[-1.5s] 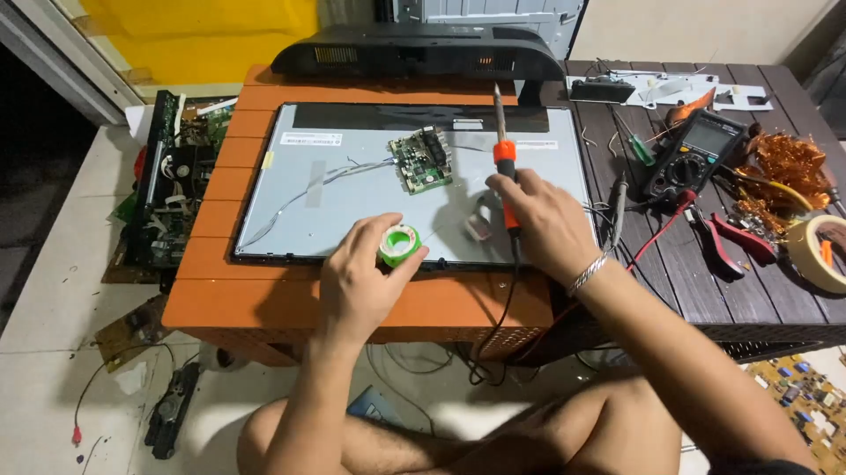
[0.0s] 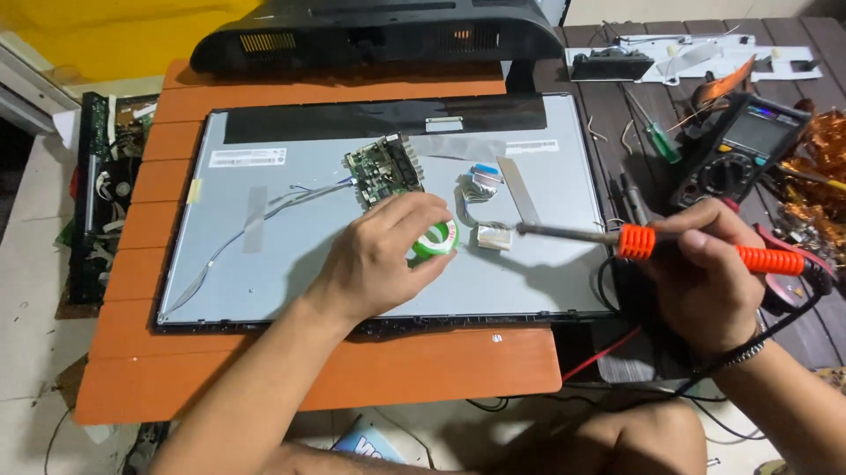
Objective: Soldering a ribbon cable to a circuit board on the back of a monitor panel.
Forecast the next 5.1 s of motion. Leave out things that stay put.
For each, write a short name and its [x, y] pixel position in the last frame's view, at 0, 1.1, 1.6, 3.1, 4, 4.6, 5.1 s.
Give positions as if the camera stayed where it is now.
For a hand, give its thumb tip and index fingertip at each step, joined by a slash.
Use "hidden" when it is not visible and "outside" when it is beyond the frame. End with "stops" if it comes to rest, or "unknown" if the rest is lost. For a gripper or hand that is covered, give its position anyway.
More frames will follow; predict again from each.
orange-handled soldering iron: [637, 241] [611, 261] [610, 260] [625, 254] stops
foil-wrapped ribbon cable: [471, 208] [471, 208] [471, 208] [471, 208] [494, 235] stops
left hand: [444, 246]/[448, 216] [441, 249]/[444, 226] [440, 248]/[447, 226] [443, 209]/[469, 189] [489, 218]/[482, 219] stops
right hand: [698, 245]/[670, 237] [665, 258]/[645, 255] [663, 260]/[642, 253] [682, 252]/[656, 244] [676, 253]/[648, 246] [673, 254]/[647, 246] [672, 266]/[658, 250]

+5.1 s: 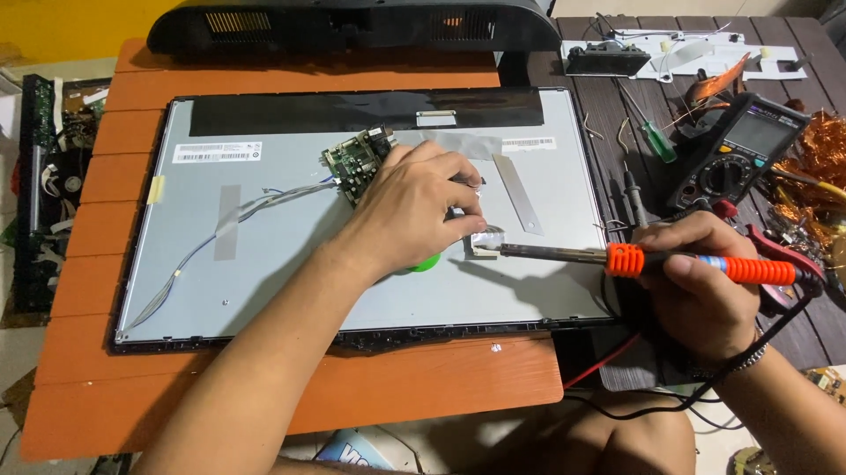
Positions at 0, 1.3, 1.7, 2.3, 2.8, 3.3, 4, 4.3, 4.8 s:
orange-handled soldering iron: [625, 260] [617, 265] [618, 265] [622, 265] [668, 225] [566, 211] [495, 172] [492, 173] [571, 167]
foil-wrapped ribbon cable: [484, 234] [483, 233] [484, 233] [485, 234] [456, 220] [456, 220] [462, 216] [469, 223] [468, 203]
left hand: [483, 221]/[476, 220] [481, 220]/[477, 221] [483, 222]/[476, 221] [483, 222]/[476, 220] [433, 154]/[444, 140] [414, 227]/[414, 212] [451, 259]/[450, 257] [424, 244]/[428, 246] [440, 251]/[431, 250]
right hand: [676, 271]/[661, 253] [668, 281]/[648, 260] [671, 280]/[646, 260] [675, 273]/[656, 260] [735, 243]/[712, 223] [552, 273]/[547, 235] [493, 246]/[466, 187] [494, 248]/[468, 189] [566, 244]/[561, 193]

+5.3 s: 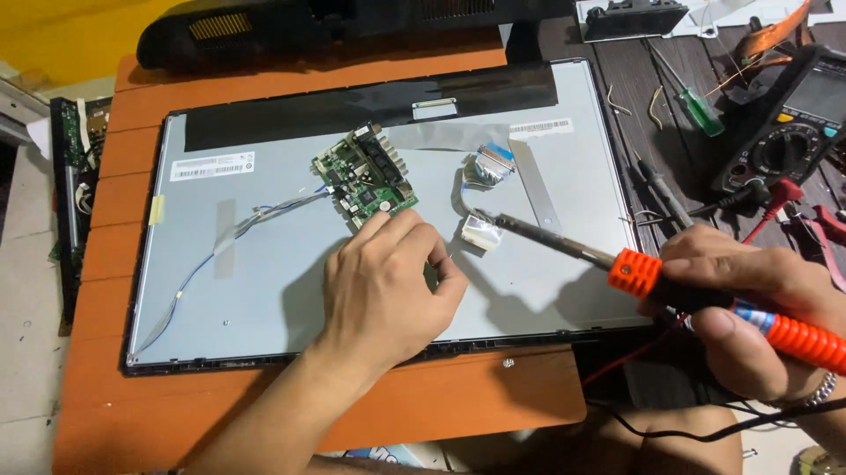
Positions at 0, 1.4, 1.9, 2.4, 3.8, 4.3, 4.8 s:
orange-handled soldering iron: [636, 273] [604, 296] [602, 296] [600, 298] [596, 299] [605, 295] [597, 299]
left hand: [443, 258]/[431, 270] [441, 244]/[434, 253] stops
right hand: [705, 318]/[667, 273] [654, 337]/[641, 308] [656, 340]/[639, 308] [654, 340]/[638, 308] [648, 341]/[631, 309] [660, 338]/[645, 306] [651, 340]/[635, 311]

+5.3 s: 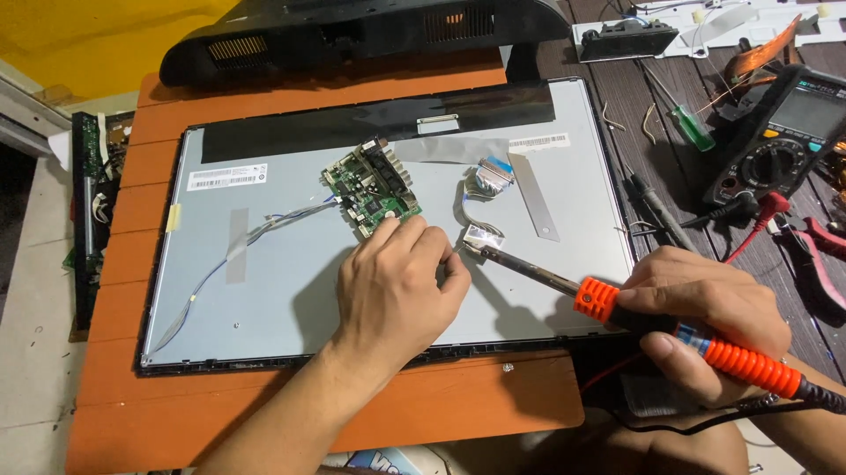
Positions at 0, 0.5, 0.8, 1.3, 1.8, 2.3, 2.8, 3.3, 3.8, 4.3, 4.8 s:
orange-handled soldering iron: [596, 300] [614, 281] [614, 280] [615, 280] [624, 281] [604, 264] outside outside outside outside outside
foil-wrapped ribbon cable: [472, 207] [472, 207] [472, 207] [472, 207] [472, 207] [472, 207] [472, 207] [472, 207] [472, 207] [472, 207] [472, 228]
left hand: [444, 247]/[437, 258] [445, 251]/[438, 261] [442, 249]/[438, 260] [442, 250]/[438, 261] [444, 250]/[439, 254] [473, 435]/[463, 415] outside outside outside outside [203, 214]/[197, 201]
right hand: [648, 339]/[632, 308] [670, 322]/[661, 286] [671, 324]/[661, 288] [670, 324]/[663, 286] [682, 326]/[670, 285] [631, 341]/[682, 282] outside/[229, 447] [354, 440]/[346, 432] outside/[363, 462] [607, 416]/[592, 418] [448, 252]/[430, 252]

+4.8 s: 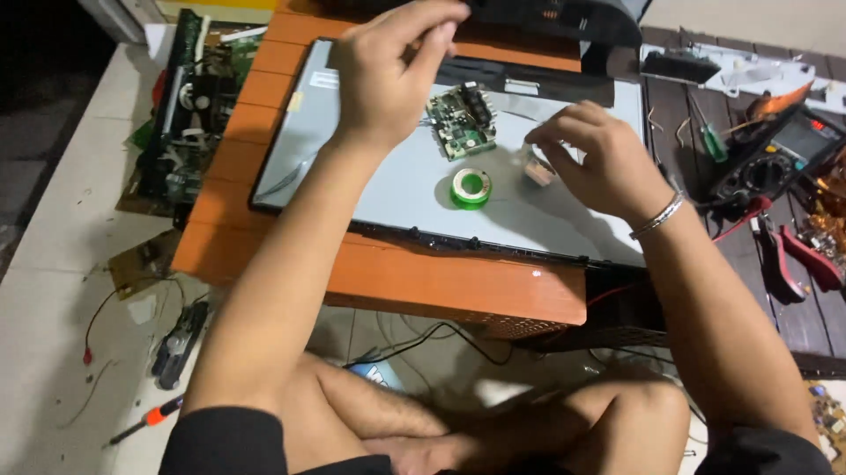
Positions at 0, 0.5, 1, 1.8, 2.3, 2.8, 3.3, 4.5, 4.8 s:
foil-wrapped ribbon cable: [537, 165] [541, 142] [519, 133] [526, 163] [531, 168] [523, 168] [524, 169] [536, 180] [536, 179]
left hand: [450, 25]/[464, 8] [537, 133]/[509, 120] [515, 143]/[505, 147] [503, 97]/[497, 103] [457, 55]/[440, 47] [422, 109]/[421, 100] [475, 50]/[472, 44] [480, 98]/[519, 63] [459, 94]/[510, 26]
right hand: [546, 144]/[534, 140] [536, 171]/[555, 140] [536, 171]/[526, 137] [535, 170]/[549, 141] [533, 175]/[557, 146] [531, 178]/[549, 148] [534, 180]/[549, 149] [592, 149]/[603, 138] [593, 151]/[601, 142]

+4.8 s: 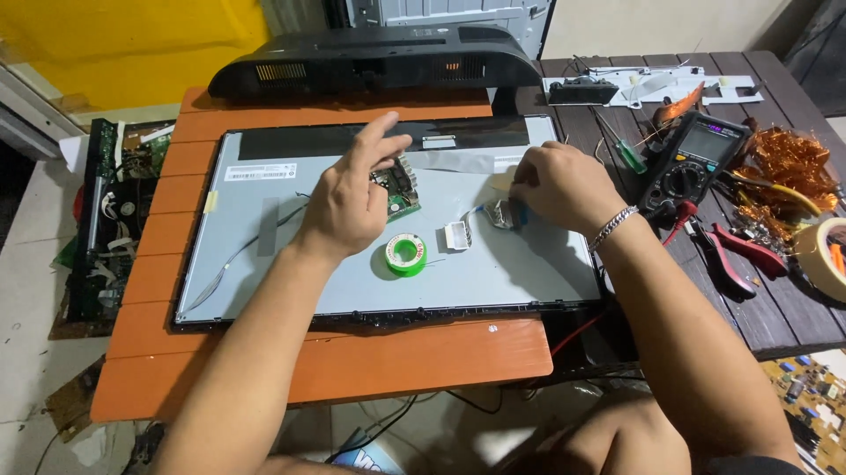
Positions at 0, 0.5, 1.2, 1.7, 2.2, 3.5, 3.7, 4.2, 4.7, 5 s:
utility knife blade: [505, 183] [506, 184] [505, 182] [506, 183] [506, 183] [512, 188] [511, 188] [515, 193] [521, 216] hidden
left hand: [363, 177]/[393, 110] [396, 166]/[374, 136] [406, 179]/[371, 139] [410, 184]/[378, 141] [411, 185]/[379, 141] [481, 185]/[494, 179] [489, 186]/[493, 187] [502, 177]/[511, 134] [372, 178]/[382, 152] [395, 155]/[409, 138]
right hand: [517, 193]/[523, 182] [519, 191]/[526, 179] [518, 193]/[526, 183] [518, 193]/[526, 183] [519, 191]/[525, 183] [523, 188]/[523, 168] [524, 189]/[528, 177] [528, 181]/[530, 164] [500, 179]/[503, 176] [501, 227]/[492, 217]

